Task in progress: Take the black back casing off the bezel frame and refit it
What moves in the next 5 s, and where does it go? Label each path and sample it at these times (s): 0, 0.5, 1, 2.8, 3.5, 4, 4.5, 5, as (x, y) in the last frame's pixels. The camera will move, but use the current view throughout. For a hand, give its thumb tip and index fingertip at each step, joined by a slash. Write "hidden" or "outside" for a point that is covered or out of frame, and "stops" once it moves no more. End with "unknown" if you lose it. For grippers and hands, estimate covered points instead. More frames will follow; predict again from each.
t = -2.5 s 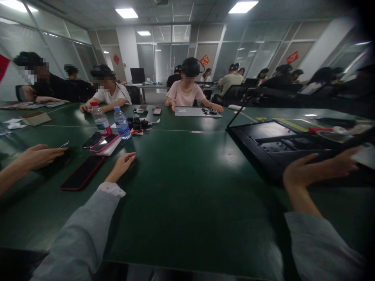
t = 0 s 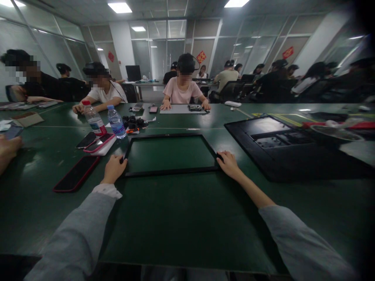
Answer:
black monitor bezel frame: (169, 154) (169, 154) (169, 154) (172, 146) (172, 127) (179, 122) (177, 134) (173, 141)
black monitor back casing: (285, 144) (285, 144) (285, 144) hidden hidden (185, 142) (171, 142) (172, 146)
left hand: (126, 159)/(124, 157) (126, 158)/(125, 157) (108, 155)/(100, 147) (142, 166)/(135, 165) (138, 158)/(132, 158) (137, 158)/(130, 156) (140, 161)/(132, 159) (144, 169)/(136, 164)

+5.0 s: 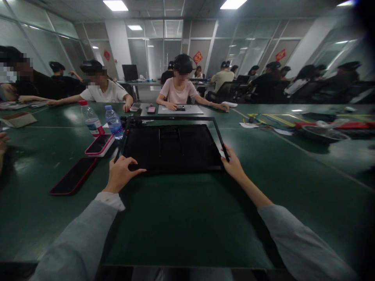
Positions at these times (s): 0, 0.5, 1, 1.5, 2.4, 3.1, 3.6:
black monitor bezel frame: (172, 141) (172, 146) (173, 147) (172, 147) (170, 147) (171, 148) (169, 151)
left hand: (144, 170)/(135, 165) (145, 173)/(138, 171) (126, 158)/(121, 153) (124, 158)/(121, 154) (139, 161)/(137, 148) (124, 157)/(121, 149) (115, 157)/(116, 156)
right hand: (220, 156)/(222, 143) (218, 156)/(219, 146) (219, 154)/(219, 147) (217, 156)/(218, 147) (207, 160)/(212, 144) (215, 156)/(222, 145) (220, 171)/(216, 156)

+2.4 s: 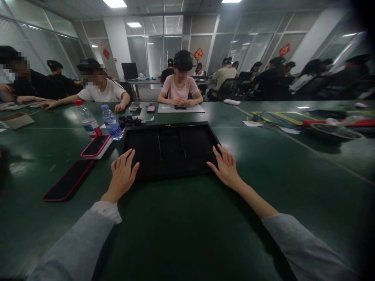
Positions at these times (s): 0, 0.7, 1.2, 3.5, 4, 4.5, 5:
black monitor bezel frame: (170, 149) (171, 150) (169, 153) hidden (185, 134) (172, 158) (172, 160)
black monitor back casing: (170, 150) (171, 151) (169, 155) (292, 148) stops
left hand: (137, 164)/(134, 150) (121, 159)/(119, 152) (112, 159)/(113, 158) (118, 159)/(120, 157) (121, 156)/(112, 148) (125, 165)/(125, 162) (128, 165)/(126, 159)
right hand: (209, 162)/(214, 146) (218, 158)/(225, 146) (223, 174)/(219, 158) unknown

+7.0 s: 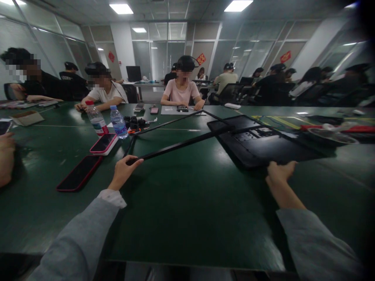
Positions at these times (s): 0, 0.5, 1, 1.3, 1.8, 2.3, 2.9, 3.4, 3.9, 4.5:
black monitor bezel frame: (179, 132) (184, 129) (178, 141) (178, 142) (178, 146) (177, 148) stops
left hand: (142, 160)/(138, 160) (142, 160)/(136, 159) (145, 164)/(139, 162) (146, 169)/(140, 165) (148, 176)/(144, 171) (144, 168)/(140, 161) (129, 162)/(126, 156) stops

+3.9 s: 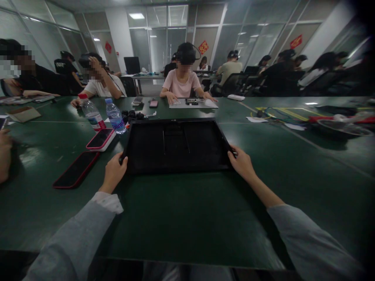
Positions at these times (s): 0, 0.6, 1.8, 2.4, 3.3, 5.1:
black monitor bezel frame: (176, 144) (176, 144) (170, 134) (170, 135) (171, 134) (176, 139)
black monitor back casing: (176, 145) (176, 145) (170, 135) (170, 136) (171, 135) (176, 140)
left hand: (126, 158)/(124, 153) (128, 157)/(123, 153) (165, 144)/(159, 131) (168, 145)/(161, 137) (130, 141)/(128, 139) (134, 145)/(133, 143)
right hand: (229, 152)/(228, 145) (227, 152)/(226, 144) (174, 141)/(180, 128) (169, 145)/(173, 138) (212, 137)/(213, 130) unknown

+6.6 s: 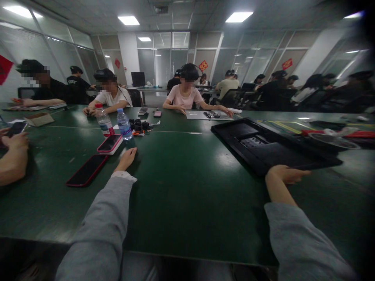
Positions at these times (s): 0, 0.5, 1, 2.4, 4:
black monitor bezel frame: hidden (283, 147) (280, 124) (174, 147) (178, 152)
left hand: (135, 149)/(137, 149) (136, 149)/(137, 149) (136, 150)/(138, 150) (136, 153)/(133, 151) (150, 170)/(147, 162)

